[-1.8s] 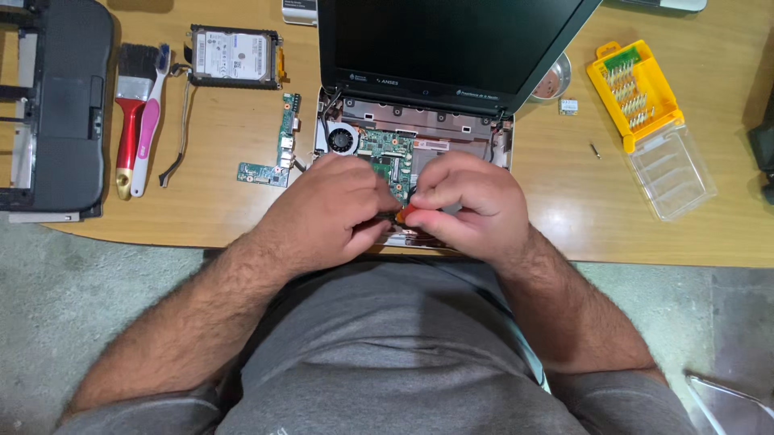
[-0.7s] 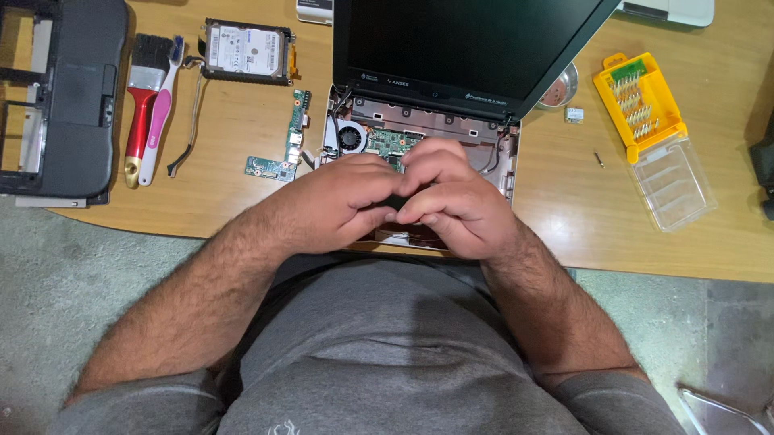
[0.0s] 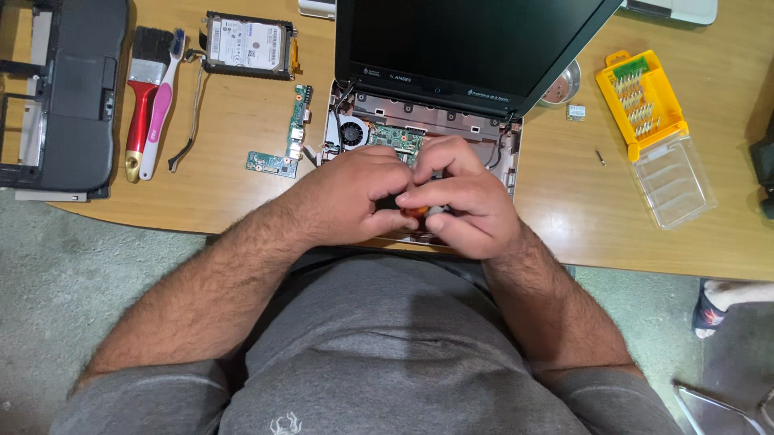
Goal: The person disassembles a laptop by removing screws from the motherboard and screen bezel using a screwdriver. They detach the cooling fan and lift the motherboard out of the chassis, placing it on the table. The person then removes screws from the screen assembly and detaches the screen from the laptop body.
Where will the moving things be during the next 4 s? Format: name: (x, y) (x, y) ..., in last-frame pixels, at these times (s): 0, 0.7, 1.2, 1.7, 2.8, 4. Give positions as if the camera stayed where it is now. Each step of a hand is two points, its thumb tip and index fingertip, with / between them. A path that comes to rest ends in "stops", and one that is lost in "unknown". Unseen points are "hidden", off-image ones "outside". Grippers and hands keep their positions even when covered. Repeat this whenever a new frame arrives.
right hand: (425, 224)/(400, 205) (425, 210)/(409, 208) (421, 207)/(408, 209) (417, 217)/(404, 209) (415, 239)/(410, 214) (413, 231)/(408, 208)

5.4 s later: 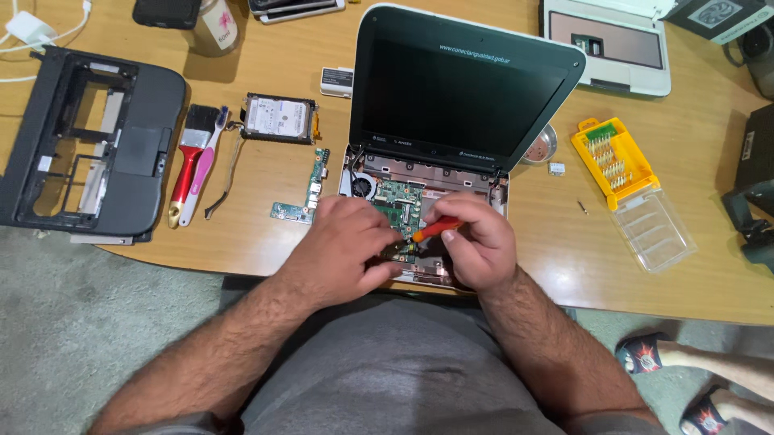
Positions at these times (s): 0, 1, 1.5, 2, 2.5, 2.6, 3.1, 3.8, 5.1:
red and orange screwdriver: (433, 230) hidden hidden (584, 158) (591, 185) (556, 199) hidden hidden hidden
left hand: (405, 265)/(395, 240) (427, 272)/(416, 277) (434, 291)/(426, 271) (335, 236)/(331, 234) (338, 235)/(337, 205) (341, 244)/(338, 203) (330, 234)/(336, 205) (336, 232)/(341, 213) (336, 230)/(341, 205)
right hand: (444, 230)/(435, 207) (430, 272)/(421, 263) (456, 274)/(445, 261) (569, 150)/(569, 142) (591, 185)/(615, 182) (528, 192)/(533, 217) (415, 198)/(420, 207) (419, 217)/(411, 205) (420, 204)/(423, 192)

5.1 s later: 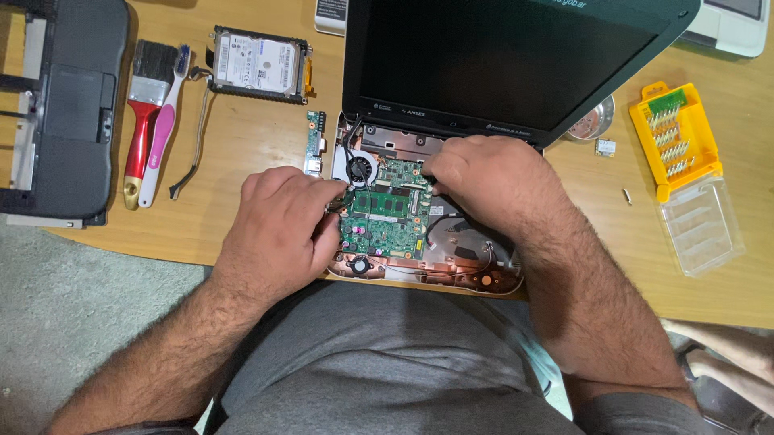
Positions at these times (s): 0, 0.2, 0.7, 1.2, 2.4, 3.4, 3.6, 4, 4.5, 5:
red and orange screwdriver: hidden hidden hidden hidden (351, 252) (321, 264) hidden hidden hidden hidden
left hand: (334, 217)/(340, 189) (334, 216)/(340, 189) (317, 208)/(330, 187) (316, 211)/(327, 200) (310, 255)/(320, 239) (317, 255)/(319, 237) (327, 262)/(331, 245) (352, 260)/(334, 246) (347, 258)/(341, 261) (362, 255)/(334, 242)
right hand: (437, 186)/(441, 172) (436, 184)/(441, 173) (435, 190)/(440, 181) (466, 218)/(447, 207) (331, 267)/(338, 258) (329, 270)/(321, 268) (332, 259)/(311, 264) (347, 250)/(308, 278) (349, 253)/(314, 271) (339, 273)/(331, 262)

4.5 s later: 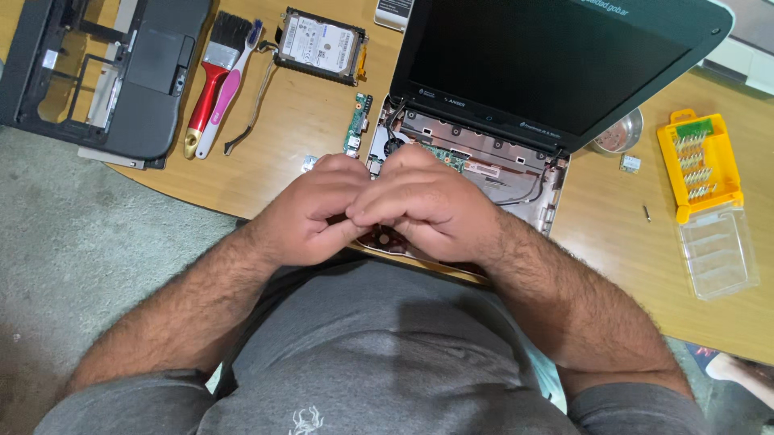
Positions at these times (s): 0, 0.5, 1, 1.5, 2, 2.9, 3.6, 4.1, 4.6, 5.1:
red and orange screwdriver: hidden hidden hidden (369, 210) hidden hidden (372, 217) (357, 199) (321, 172) (319, 174)
left hand: (381, 222)/(373, 225) (392, 224)/(369, 209) (385, 224)/(370, 213) (396, 233)/(373, 212) (386, 219)/(373, 208) (383, 218)/(366, 222) (382, 220)/(374, 215) (380, 212)/(364, 207) (343, 182)/(342, 170) (343, 183)/(341, 172)
right hand: (387, 211)/(353, 223) (375, 230)/(367, 220) (391, 208)/(358, 220) (373, 219)/(365, 222) (375, 221)/(363, 211) (384, 211)/(357, 216) (393, 205)/(359, 205) (394, 187)/(375, 168) (375, 216)/(369, 187) (394, 189)/(396, 193)

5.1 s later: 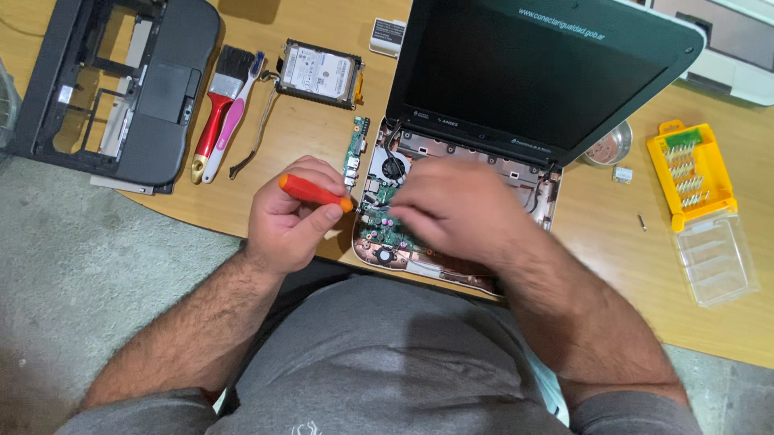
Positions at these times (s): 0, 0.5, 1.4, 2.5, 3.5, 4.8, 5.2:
red and orange screwdriver: (319, 195) (330, 191) (371, 257) (402, 174) (400, 173) (383, 178) (387, 166)
left hand: (342, 202)/(340, 192) (350, 202)/(349, 191) (380, 263)/(386, 237) (362, 194)/(359, 180) (361, 197)/(361, 180) (361, 197)/(362, 178) (365, 196)/(368, 170)
right hand: (392, 206)/(393, 210) (723, 104)/(728, 111) (460, 278)/(463, 230) (390, 186)/(392, 168) (383, 186)/(391, 164) (381, 184)/(383, 170) (397, 153)/(383, 151)

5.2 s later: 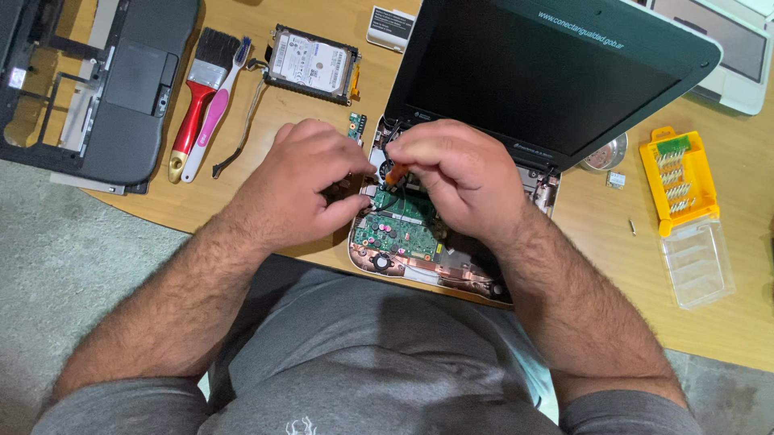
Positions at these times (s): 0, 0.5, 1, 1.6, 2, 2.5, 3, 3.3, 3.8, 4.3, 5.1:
red and orange screwdriver: (397, 174) hidden hidden (395, 180) (386, 185) (401, 192) (391, 178) (397, 185) (391, 188) (389, 185) (438, 144)
left hand: (368, 201)/(371, 174) (394, 185)/(389, 181) (405, 194)/(388, 179) (395, 189)/(385, 178) (394, 192)/(389, 177) (409, 199)/(382, 181) (388, 186)/(382, 182) (406, 198)/(385, 178) (396, 189)/(384, 179) (399, 191)/(389, 185) (365, 177)/(373, 139)
right hand: (408, 160)/(393, 157) (404, 175)/(380, 177) (388, 196)/(374, 178) (390, 193)/(374, 164) (386, 183)/(371, 171) (382, 198)/(378, 177) (402, 177)/(374, 154) (386, 197)/(379, 167) (407, 176)/(379, 175) (403, 177)/(379, 172) (434, 145)/(435, 106)

